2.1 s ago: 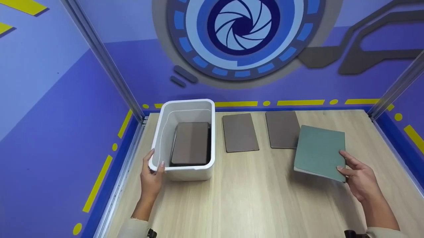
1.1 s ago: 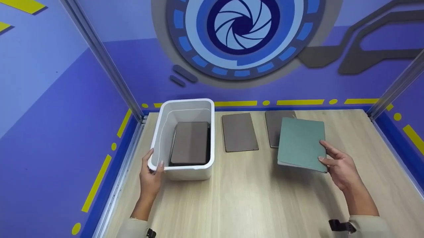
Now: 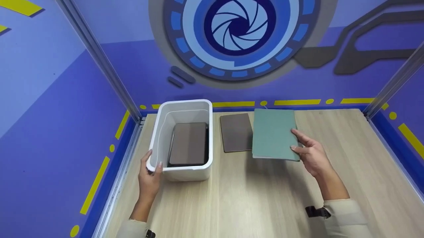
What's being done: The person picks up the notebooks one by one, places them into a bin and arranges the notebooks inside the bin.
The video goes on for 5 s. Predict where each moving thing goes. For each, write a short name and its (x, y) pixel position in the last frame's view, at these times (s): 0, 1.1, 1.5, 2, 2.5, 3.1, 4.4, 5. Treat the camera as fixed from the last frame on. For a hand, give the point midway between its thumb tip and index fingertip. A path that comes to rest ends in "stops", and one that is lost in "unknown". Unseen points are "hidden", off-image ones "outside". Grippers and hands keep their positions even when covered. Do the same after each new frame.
green notebook: (275, 134) (250, 129) (243, 128) (232, 127) (228, 125) (222, 124) (200, 128) (195, 128)
right hand: (293, 140) (268, 134) (262, 133) (252, 131) (247, 129) (241, 128) (219, 130) (212, 129)

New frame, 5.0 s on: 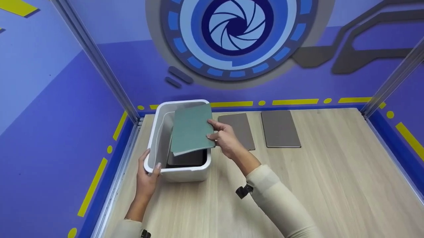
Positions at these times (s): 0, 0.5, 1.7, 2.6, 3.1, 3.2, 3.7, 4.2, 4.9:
green notebook: (193, 129) (191, 128) (189, 145) stops
right hand: (210, 130) (209, 129) (210, 128) (255, 134) (275, 139) (279, 141) (292, 149) (296, 148) (292, 146)

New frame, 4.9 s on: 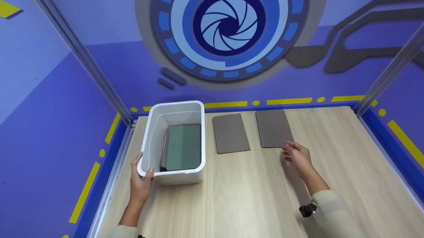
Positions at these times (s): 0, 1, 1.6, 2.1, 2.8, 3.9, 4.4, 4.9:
right hand: (286, 145) (289, 141) (288, 137) (283, 137) (282, 140) (285, 140) stops

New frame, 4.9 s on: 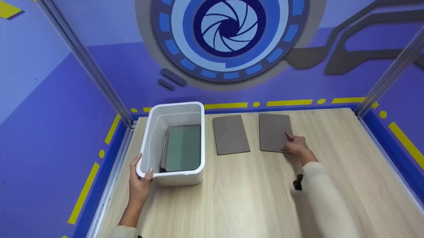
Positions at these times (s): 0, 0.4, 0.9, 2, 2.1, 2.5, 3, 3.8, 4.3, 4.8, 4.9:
right hand: (287, 142) (287, 142) (286, 143) (292, 145) (291, 145) (291, 145) (289, 144) (293, 141) (292, 137) stops

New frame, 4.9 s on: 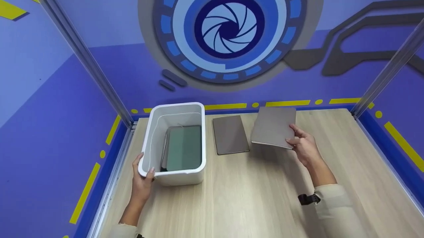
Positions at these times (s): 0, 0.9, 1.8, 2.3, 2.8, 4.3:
brown notebook: (274, 126) (258, 121) (233, 122) (225, 123) (220, 124) (204, 128)
right hand: (291, 134) (277, 130) (251, 130) (244, 130) (239, 131) (223, 133)

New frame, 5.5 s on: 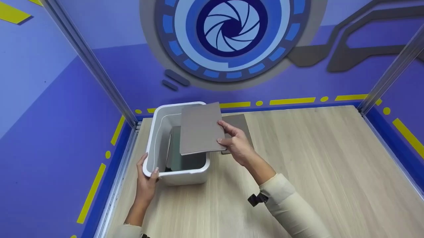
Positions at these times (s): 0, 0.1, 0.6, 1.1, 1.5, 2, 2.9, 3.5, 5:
brown notebook: (202, 128) (201, 128) (197, 129) (193, 132) (191, 132) (190, 132) (182, 145) stops
right hand: (221, 133) (220, 133) (216, 133) (211, 135) (210, 135) (208, 134) (192, 140) (202, 137) (263, 156)

